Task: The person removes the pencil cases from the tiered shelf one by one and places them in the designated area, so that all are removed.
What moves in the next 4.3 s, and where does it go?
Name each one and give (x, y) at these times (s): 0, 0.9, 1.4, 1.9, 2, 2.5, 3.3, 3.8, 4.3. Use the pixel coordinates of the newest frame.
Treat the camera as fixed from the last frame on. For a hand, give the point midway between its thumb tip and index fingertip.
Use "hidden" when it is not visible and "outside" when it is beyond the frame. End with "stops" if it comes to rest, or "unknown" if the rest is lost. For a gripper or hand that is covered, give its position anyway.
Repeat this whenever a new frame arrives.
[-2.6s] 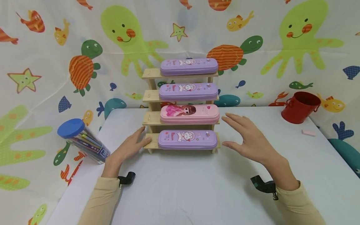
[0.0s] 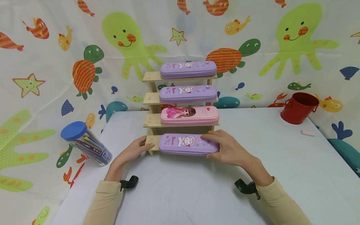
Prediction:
purple bunny pencil case: (188, 143) (202, 121) (225, 104) (241, 97) (245, 97) (249, 100) (236, 115) (232, 119) (228, 122)
right hand: (201, 147) (220, 132) (241, 119) (254, 112) (257, 112) (258, 112) (244, 122) (238, 127) (232, 132)

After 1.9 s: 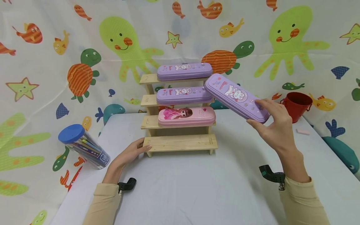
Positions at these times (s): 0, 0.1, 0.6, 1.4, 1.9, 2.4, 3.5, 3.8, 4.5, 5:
purple bunny pencil case: (236, 97) (239, 97) (243, 100) (232, 115) (228, 119) (225, 123) (218, 125) stops
right hand: (249, 112) (251, 111) (253, 112) (240, 122) (234, 127) (229, 132) (220, 137) (220, 137) (220, 122) (208, 118)

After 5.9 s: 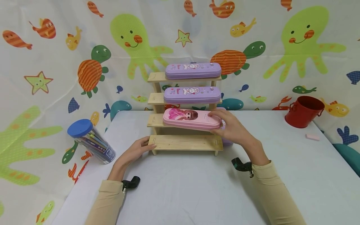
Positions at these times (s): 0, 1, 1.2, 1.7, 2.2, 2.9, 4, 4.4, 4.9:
pink princess pencil case: (192, 118) (192, 115) (193, 113) (209, 101) (225, 92) (247, 86) (251, 106) (249, 114) (247, 120)
right hand: (206, 124) (209, 124) (211, 124) (227, 115) (241, 109) (261, 102) (259, 114) (256, 121) (252, 128)

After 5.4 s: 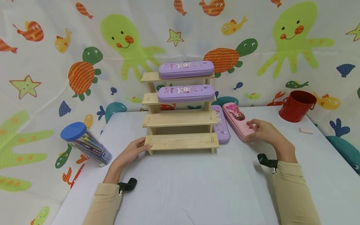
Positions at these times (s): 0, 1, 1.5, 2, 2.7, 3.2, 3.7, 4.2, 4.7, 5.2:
right hand: (243, 130) (238, 133) (237, 129) (228, 121) (216, 109) (207, 95) (202, 93) (199, 96) stops

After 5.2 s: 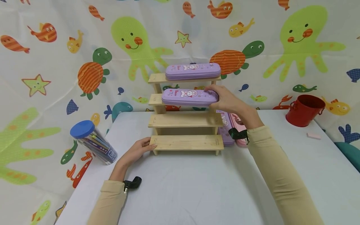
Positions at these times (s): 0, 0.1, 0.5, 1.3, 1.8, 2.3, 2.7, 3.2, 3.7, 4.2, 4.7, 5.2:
purple bunny pencil case: (190, 96) (190, 97) (191, 99) (194, 99) (206, 94) (227, 89) (242, 86) (256, 90) (262, 103) (264, 113) (264, 120) (261, 122)
right hand: (205, 99) (205, 100) (204, 104) (209, 107) (222, 106) (241, 102) (256, 100) (268, 104) (272, 114) (272, 122) (271, 127) (265, 133)

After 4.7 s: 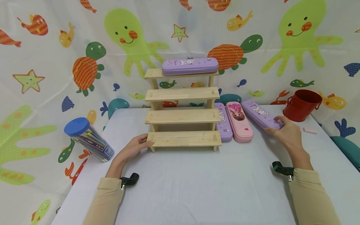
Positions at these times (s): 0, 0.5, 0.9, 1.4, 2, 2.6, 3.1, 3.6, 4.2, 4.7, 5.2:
purple bunny pencil case: (262, 116) (258, 118) (257, 119) stops
right hand: (269, 122) (262, 129) (260, 130) (258, 131) (257, 128) (248, 122) (238, 111) (232, 100) (226, 84) (220, 72) (210, 66)

